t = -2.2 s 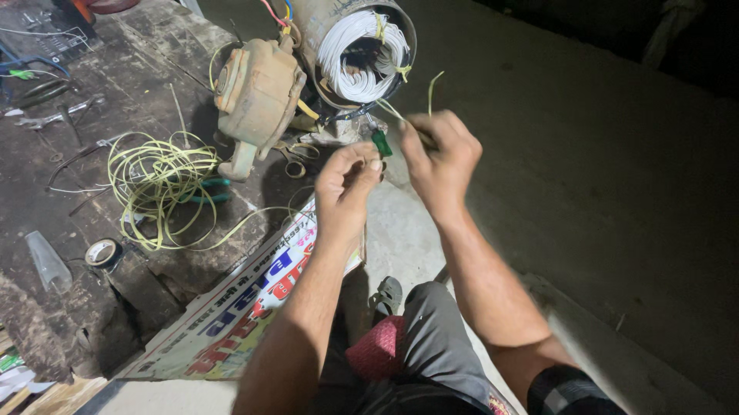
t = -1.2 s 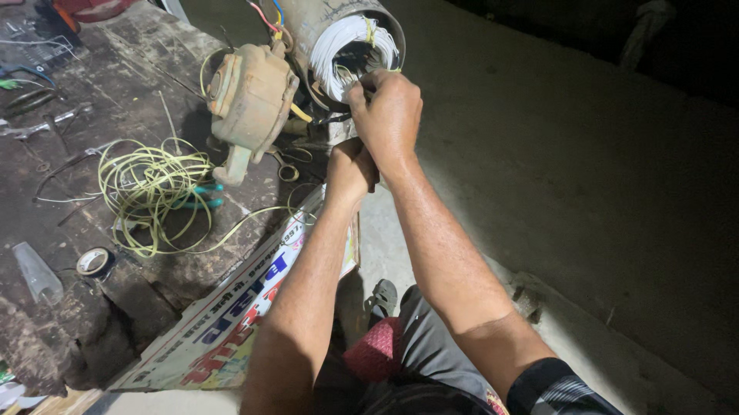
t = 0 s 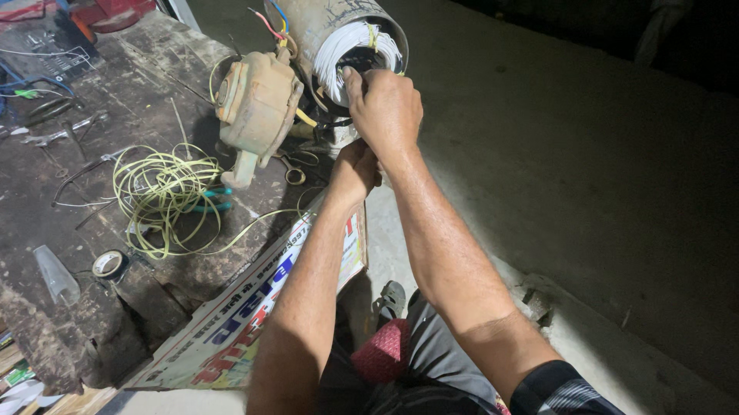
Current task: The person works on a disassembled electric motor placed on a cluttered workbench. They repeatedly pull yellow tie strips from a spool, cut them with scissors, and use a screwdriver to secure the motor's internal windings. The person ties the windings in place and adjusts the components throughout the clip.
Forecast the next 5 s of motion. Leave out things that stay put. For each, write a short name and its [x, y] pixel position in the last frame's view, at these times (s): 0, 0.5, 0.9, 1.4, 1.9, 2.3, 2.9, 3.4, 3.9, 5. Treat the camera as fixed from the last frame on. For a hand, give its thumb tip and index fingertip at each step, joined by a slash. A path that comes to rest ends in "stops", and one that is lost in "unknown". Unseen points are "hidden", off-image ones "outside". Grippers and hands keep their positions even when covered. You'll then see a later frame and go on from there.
green-handled screwdriver: hidden hidden hidden hidden [366, 163] [372, 171] [383, 185] [277, 230] [191, 266] [184, 266]
yellow tie strip: hidden hidden hidden hidden [357, 95] [357, 95] [370, 81] [390, 90] [381, 92] [375, 102]
left hand: [375, 140]/[386, 152] [375, 148]/[385, 158] [377, 142]/[384, 157] [374, 150]/[381, 166] [372, 174]/[353, 159] [391, 181]/[378, 165] [407, 162]/[390, 184] [364, 216]/[370, 225] [242, 278]/[241, 273] [363, 165]/[353, 151]
right hand: [347, 73]/[362, 91] [353, 81]/[362, 84] [353, 81]/[357, 78] [348, 78]/[351, 68] [368, 98]/[371, 86] [370, 96]/[371, 93] [363, 102]/[369, 96] [381, 117]/[381, 122] [384, 129]/[381, 127] [401, 140]/[392, 143]

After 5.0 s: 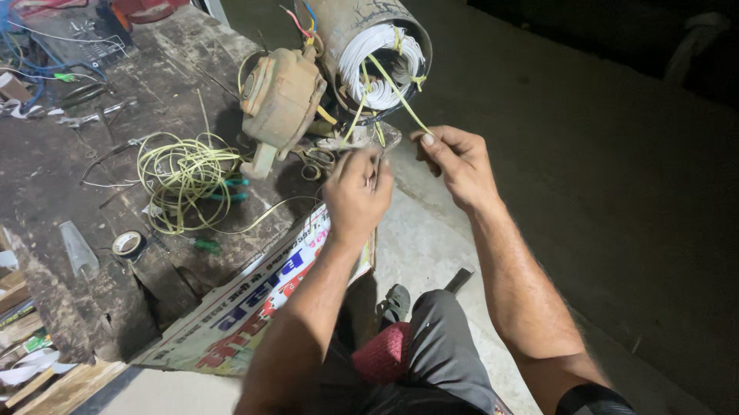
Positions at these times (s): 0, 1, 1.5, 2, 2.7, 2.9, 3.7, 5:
yellow tie strip: [402, 100] [416, 92] [418, 96] [416, 79] [400, 80] [404, 77] [385, 135] [383, 158]
left hand: [384, 161]/[376, 146] [387, 147]/[389, 136] [383, 151]/[385, 136] [383, 155]/[384, 142] [387, 154]/[384, 138] [387, 155]/[383, 140] [398, 199]/[386, 189] [386, 211]/[395, 202]
right hand: [424, 139]/[414, 141] [411, 135]/[410, 142] [422, 125]/[420, 137] [396, 116]/[384, 111] [385, 125]/[398, 106] [387, 117]/[402, 95] [401, 145]/[403, 147] [426, 99]/[412, 111]

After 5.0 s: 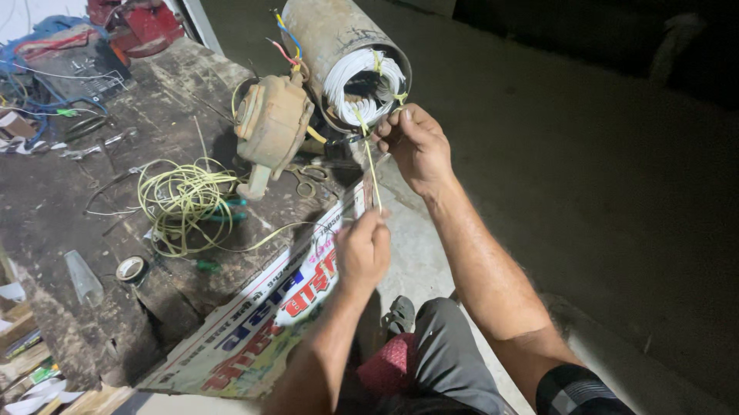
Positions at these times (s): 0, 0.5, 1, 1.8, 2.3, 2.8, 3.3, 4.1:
yellow tie strip: [372, 171] [366, 146] [369, 149] [370, 164] [374, 137] [355, 145] [358, 136] [370, 136]
left hand: [377, 221]/[387, 212] [378, 162]/[386, 150] [359, 166]/[371, 184] [363, 193]/[378, 207] [364, 137]/[371, 152] [367, 143]/[372, 140] [335, 149]/[340, 155] [379, 166]/[381, 159]
right hand: [408, 112]/[396, 124] [415, 139]/[405, 154] [387, 93]/[384, 110] [371, 78]/[372, 97] [390, 124]/[390, 142] [348, 69]/[353, 94] [406, 114]/[407, 128] [381, 168]/[380, 172]

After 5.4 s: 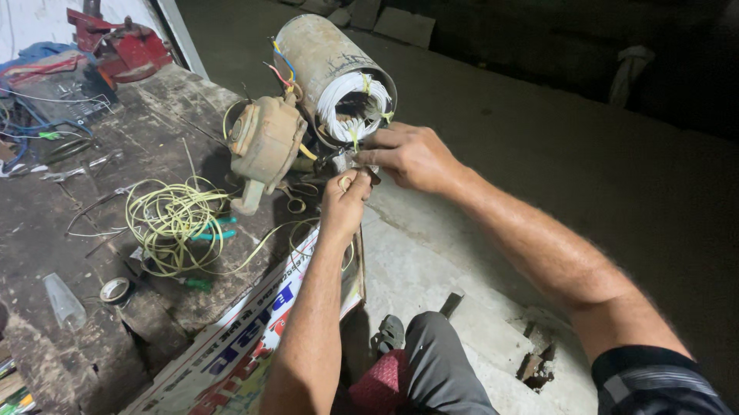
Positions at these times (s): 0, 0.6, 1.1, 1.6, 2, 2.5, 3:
left hand: [366, 172]/[366, 194] [373, 178]/[368, 188] [372, 182]/[369, 186] [372, 179]/[371, 167] [342, 170]/[340, 166] [396, 184]/[391, 180] [396, 183]/[384, 188]
right hand: [387, 169]/[359, 158] [375, 167]/[364, 159] [387, 181]/[393, 168] [411, 138]/[416, 149] [405, 42]/[411, 59] [386, 40]/[387, 55] [372, 49]/[389, 63]

